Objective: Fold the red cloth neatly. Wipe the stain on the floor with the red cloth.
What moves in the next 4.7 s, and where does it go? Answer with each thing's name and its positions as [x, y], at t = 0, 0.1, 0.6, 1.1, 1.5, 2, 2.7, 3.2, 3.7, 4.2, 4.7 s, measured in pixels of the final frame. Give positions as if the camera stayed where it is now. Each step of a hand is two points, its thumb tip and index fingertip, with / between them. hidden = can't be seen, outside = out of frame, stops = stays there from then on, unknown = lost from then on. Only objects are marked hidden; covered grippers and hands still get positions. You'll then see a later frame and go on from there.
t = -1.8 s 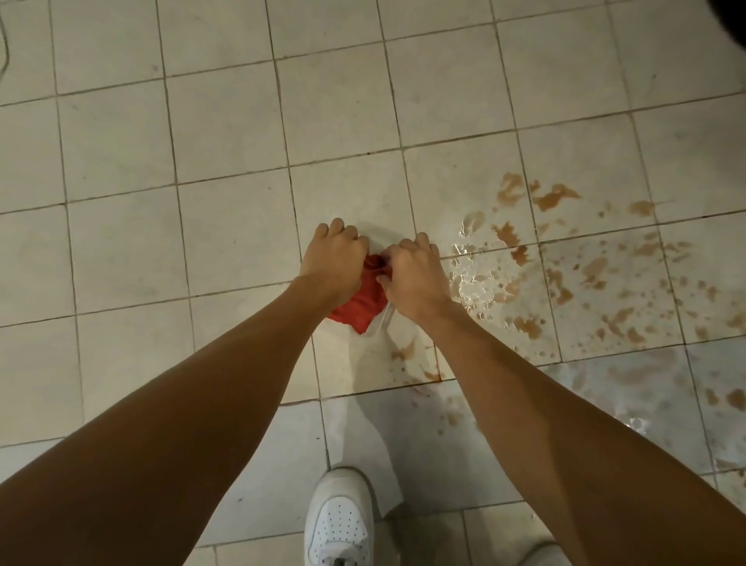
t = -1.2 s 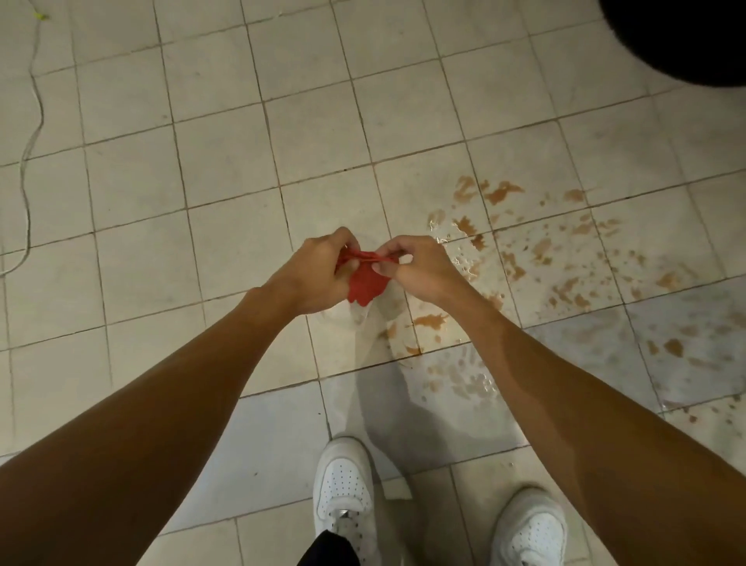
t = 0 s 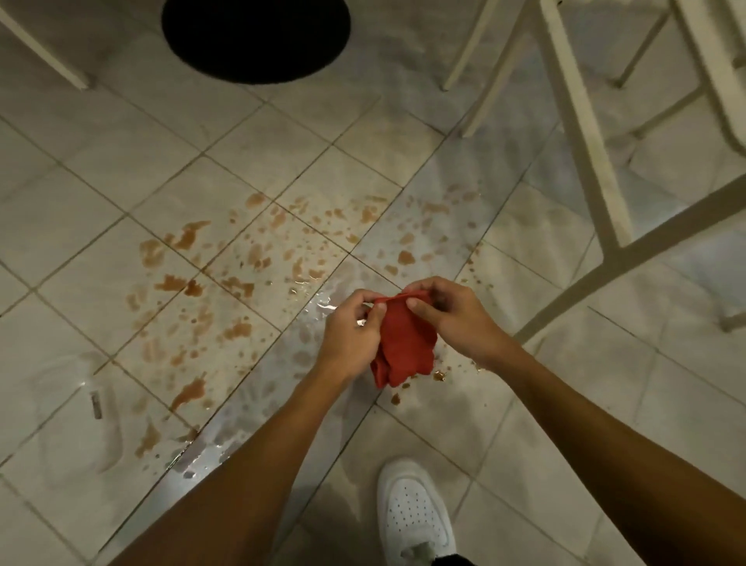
red cloth: [403, 340] [412, 343] [435, 349] [431, 363] [462, 384] [473, 430] [475, 421] [477, 407] [498, 409] [487, 412] [495, 415]
left hand: [381, 303]/[389, 303] [390, 308]/[396, 309] [409, 324]/[422, 318] [424, 333]/[422, 324] [429, 357]/[429, 343] [441, 396]/[448, 376] [448, 423]/[444, 419] [436, 403]/[439, 391] [424, 378]/[416, 340] [416, 374]/[410, 339] [403, 370]/[399, 339]
right hand: [408, 300]/[404, 290] [418, 311]/[424, 289] [416, 338]/[438, 318] [452, 335]/[446, 340] [505, 357]/[492, 362] [513, 406]/[513, 402] [495, 378]/[495, 362] [462, 403]/[493, 371] [470, 395]/[497, 363] [456, 407]/[466, 367] [466, 411]/[472, 372]

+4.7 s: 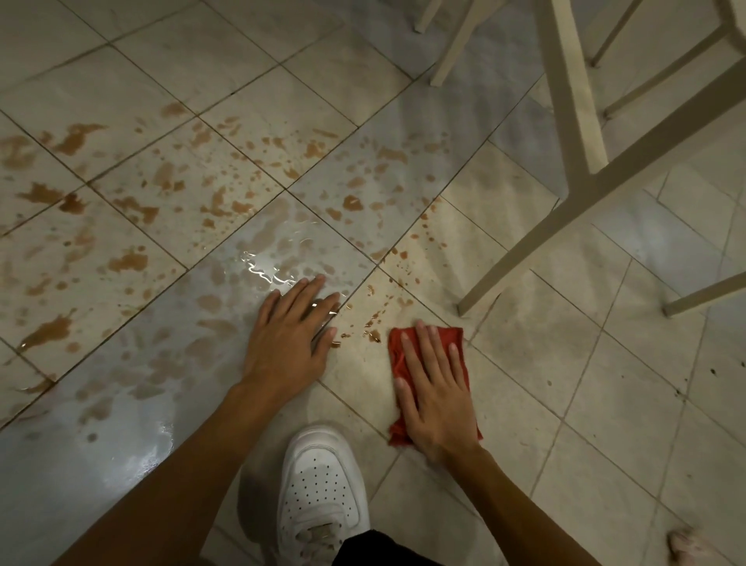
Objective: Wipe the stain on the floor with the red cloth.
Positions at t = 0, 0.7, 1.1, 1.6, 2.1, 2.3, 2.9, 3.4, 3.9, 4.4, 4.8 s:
red cloth: [431, 382] [410, 351] [404, 347] [399, 366] [405, 366] [403, 342] [396, 361] [404, 349] [412, 343] [395, 325] [396, 323]
left hand: [332, 325]/[332, 291] [327, 327]/[328, 294] [324, 327]/[327, 292] [319, 327]/[319, 290] [314, 327]/[316, 285] [312, 324]/[312, 285] [314, 306]/[310, 269] stops
right hand: [400, 377]/[412, 334] [379, 343]/[389, 302] [372, 340]/[383, 299] [368, 361]/[370, 319] [371, 365]/[379, 318] [372, 331]/[391, 293] [363, 359]/[368, 315] [370, 346]/[377, 303] [382, 338]/[392, 296] [365, 316]/[378, 277] [365, 314]/[374, 275]

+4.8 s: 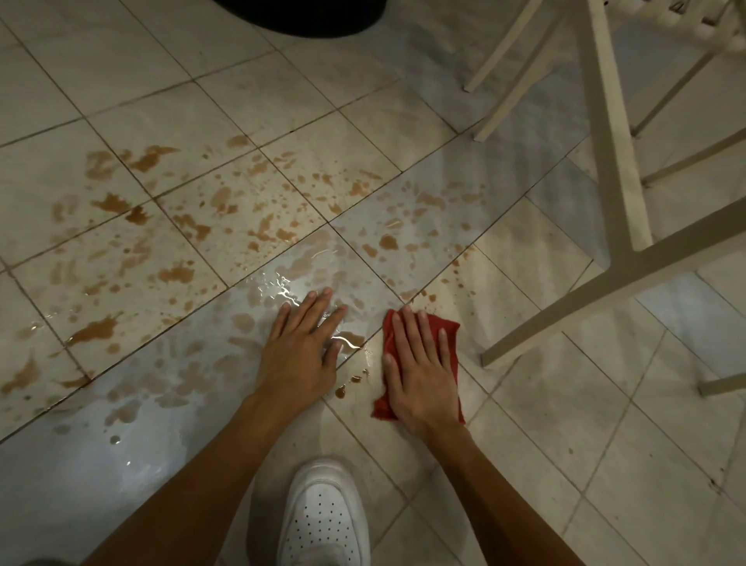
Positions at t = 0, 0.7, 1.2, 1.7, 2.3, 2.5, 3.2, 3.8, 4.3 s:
red cloth: [418, 365] [433, 389] [447, 370] [450, 347] [432, 345] [445, 353] [419, 353] [428, 328] [419, 316]
left hand: [338, 337]/[341, 300] [349, 325]/[352, 291] [351, 318]/[353, 283] [351, 320]/[353, 285] [352, 320]/[354, 285] [351, 320]/[352, 285] stops
right hand: [389, 352]/[402, 314] [400, 380]/[410, 339] [419, 357]/[434, 321] [425, 334]/[440, 300] [404, 335]/[414, 297] [418, 340]/[430, 304] [389, 346]/[394, 306] [401, 314]/[415, 280] [393, 299]/[407, 266]

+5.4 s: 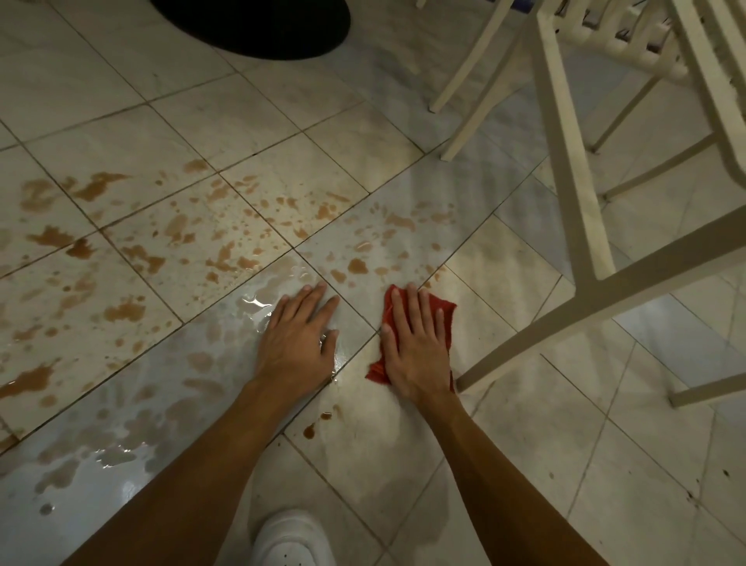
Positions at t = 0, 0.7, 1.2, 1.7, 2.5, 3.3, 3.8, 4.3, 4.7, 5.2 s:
red cloth: [415, 337] [425, 352] [416, 337] [401, 329] [392, 336] [417, 334] [428, 329] [428, 325] [417, 321] [420, 322]
left hand: [335, 327]/[333, 290] [334, 326]/[331, 291] [322, 313]/[317, 278] [320, 314]/[317, 279] [318, 313]/[314, 276] [330, 299]/[329, 261] stops
right hand: [387, 323]/[402, 289] [398, 339]/[412, 303] [390, 323]/[405, 290] [376, 311]/[392, 280] [364, 324]/[373, 287] [391, 324]/[403, 289] [402, 316]/[418, 285] [403, 312]/[419, 281] [391, 310]/[404, 277] [393, 311]/[405, 277]

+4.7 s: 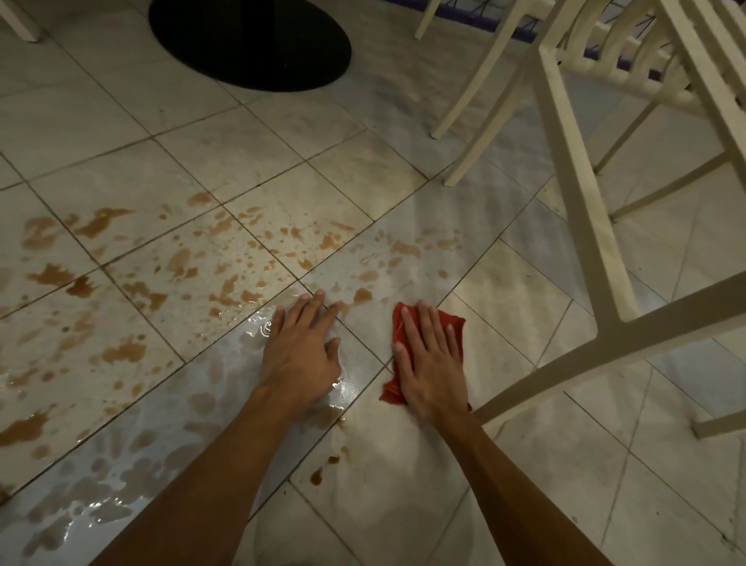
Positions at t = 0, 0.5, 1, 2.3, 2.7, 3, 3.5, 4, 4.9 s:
red cloth: [427, 354] [429, 355] [431, 347] [410, 343] [405, 342] [388, 349] [400, 349] [402, 337] [425, 337]
left hand: [337, 333]/[335, 292] [336, 333]/[336, 293] [337, 335]/[335, 294] [321, 330]/[315, 291] [320, 331]/[315, 292] [320, 331]/[316, 294] [320, 331]/[316, 293] [318, 332]/[314, 294] [321, 321]/[315, 284]
right hand: [399, 343]/[412, 308] [402, 344]/[412, 308] [403, 333]/[415, 299] [383, 332]/[395, 297] [378, 328]/[389, 294] [360, 340]/[362, 301] [373, 337]/[382, 300] [378, 323]/[390, 290] [401, 322]/[415, 292]

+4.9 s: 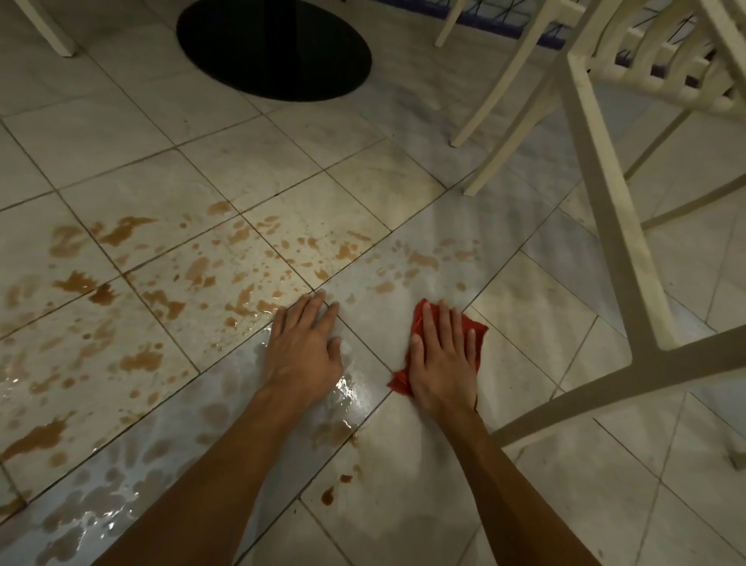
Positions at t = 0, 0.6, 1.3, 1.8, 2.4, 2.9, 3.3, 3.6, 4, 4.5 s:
red cloth: [443, 350] [458, 318] [431, 333] [433, 334] [442, 325] [432, 317] [424, 319] [407, 325] [401, 329] [403, 335]
left hand: [337, 332]/[333, 294] [358, 310]/[351, 274] [354, 315]/[350, 279] [348, 317]/[344, 280] [347, 319]/[342, 281] [347, 319]/[342, 281] [346, 321]/[341, 283] stops
right hand: [419, 335]/[434, 304] [438, 294]/[458, 271] [402, 322]/[408, 285] [405, 320]/[411, 286] [418, 310]/[432, 279] [406, 297]/[422, 269] [398, 304]/[409, 272] [377, 315]/[379, 278] [371, 319]/[374, 281] [373, 324]/[376, 287]

